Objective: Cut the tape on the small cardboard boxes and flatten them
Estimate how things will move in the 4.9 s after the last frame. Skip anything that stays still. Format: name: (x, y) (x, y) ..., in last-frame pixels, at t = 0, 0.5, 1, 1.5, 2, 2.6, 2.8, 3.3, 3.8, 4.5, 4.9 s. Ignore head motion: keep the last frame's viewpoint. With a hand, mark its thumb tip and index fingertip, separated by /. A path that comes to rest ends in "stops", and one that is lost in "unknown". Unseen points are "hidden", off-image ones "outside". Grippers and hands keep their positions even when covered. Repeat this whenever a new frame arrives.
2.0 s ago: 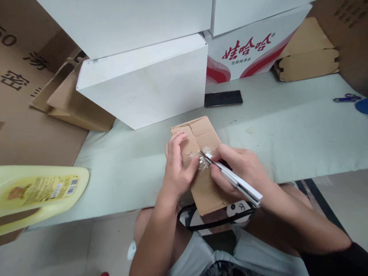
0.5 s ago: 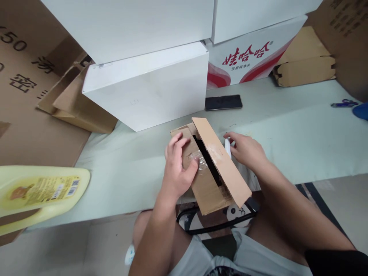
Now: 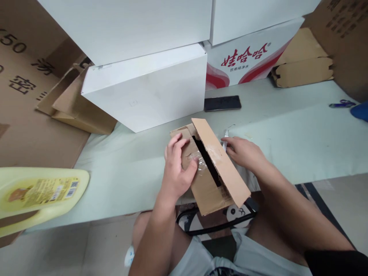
small brown cardboard box: (208, 167) (209, 166) (208, 167) (209, 166) (209, 166) (210, 165) (210, 165) (185, 173) (181, 168) (203, 142) (202, 153)
white utility knife: (225, 141) (222, 138) (226, 133) stops
left hand: (195, 157)/(189, 141) (194, 158)/(189, 141) (195, 157)/(188, 141) (194, 157)/(188, 141) (195, 156)/(190, 140) (195, 156)/(190, 141) (195, 154)/(193, 141) (155, 148)/(163, 142) (151, 152)/(147, 133) (173, 145)/(183, 145) (181, 147)/(181, 142)
right hand: (228, 146)/(221, 140) (222, 146)/(219, 143) (219, 145)/(210, 144) (215, 158)/(211, 139) (215, 156)/(212, 140) (221, 150)/(214, 145) (223, 151)/(214, 144) (213, 157)/(208, 149) (205, 166)/(196, 143) (236, 153)/(212, 124) (213, 159)/(199, 141)

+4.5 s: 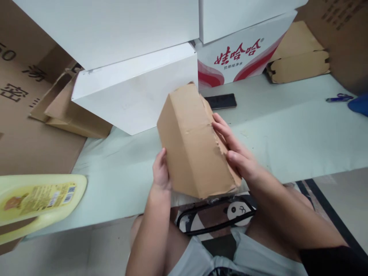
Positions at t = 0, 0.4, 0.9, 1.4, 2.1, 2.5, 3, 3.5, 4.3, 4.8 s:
small brown cardboard box: (195, 144) (196, 155) (192, 161) stops
left hand: (167, 148)/(178, 147) (175, 149)/(175, 144) (188, 165)/(193, 151) (184, 165)/(188, 161) (187, 166)/(193, 155) stops
right hand: (226, 156)/(204, 126) (207, 161)/(191, 143) (203, 168)/(188, 150) (204, 165)/(197, 157) (203, 171)/(188, 165) (203, 169)/(191, 165) (204, 168)/(192, 164) stops

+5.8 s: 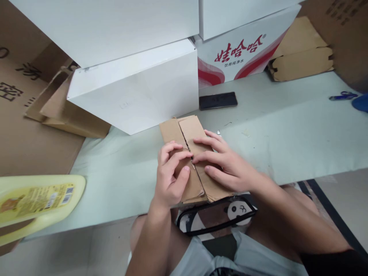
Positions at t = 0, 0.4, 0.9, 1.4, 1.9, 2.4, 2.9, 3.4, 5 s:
left hand: (186, 165)/(192, 157) (184, 167)/(191, 158) (181, 170)/(194, 155) (184, 169)/(194, 158) (186, 169)/(194, 157) (188, 168)/(193, 158) (188, 167)/(193, 158) (189, 167)/(194, 158) (163, 179)/(162, 167)
right hand: (205, 167)/(192, 165) (205, 171)/(188, 167) (204, 172)/(195, 170) (204, 173)/(194, 170) (205, 173)/(196, 171) (204, 173)/(193, 170) (204, 173)/(193, 170) (205, 172)/(193, 170) (233, 166)/(227, 162)

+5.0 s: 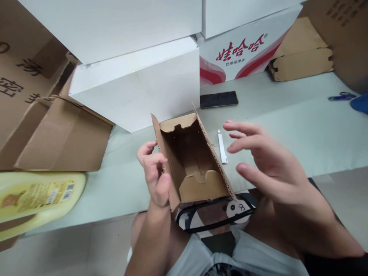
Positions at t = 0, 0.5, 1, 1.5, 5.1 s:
small brown cardboard box: (191, 159) (155, 143) (156, 145) (158, 147) (169, 127)
left hand: (165, 175)/(164, 163) (110, 167)/(118, 171) unknown
right hand: (234, 162)/(228, 158) (226, 139)/(219, 133) (214, 157)/(205, 140) (226, 133)/(211, 131) (197, 200)/(184, 179)

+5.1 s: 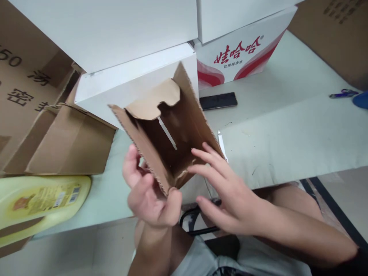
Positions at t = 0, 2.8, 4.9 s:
small brown cardboard box: (168, 130) (217, 138) (179, 127)
left hand: (182, 181)/(159, 177) (202, 188)/(219, 179) (138, 159)/(142, 155)
right hand: (197, 200)/(184, 180) (194, 190)/(180, 179) (219, 137)/(229, 127)

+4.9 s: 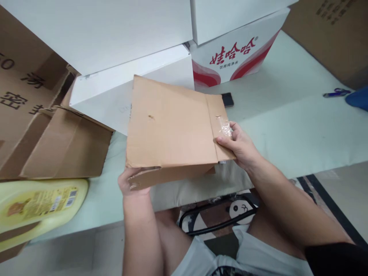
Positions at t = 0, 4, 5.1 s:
small brown cardboard box: (175, 129) outside (182, 98)
open brown cardboard carton: (62, 144) (62, 144) (21, 166)
left hand: (135, 162)/(139, 158) (181, 162)/(167, 165) unknown
right hand: (215, 138)/(225, 128) (299, 60)/(297, 61) (38, 187)/(28, 185)

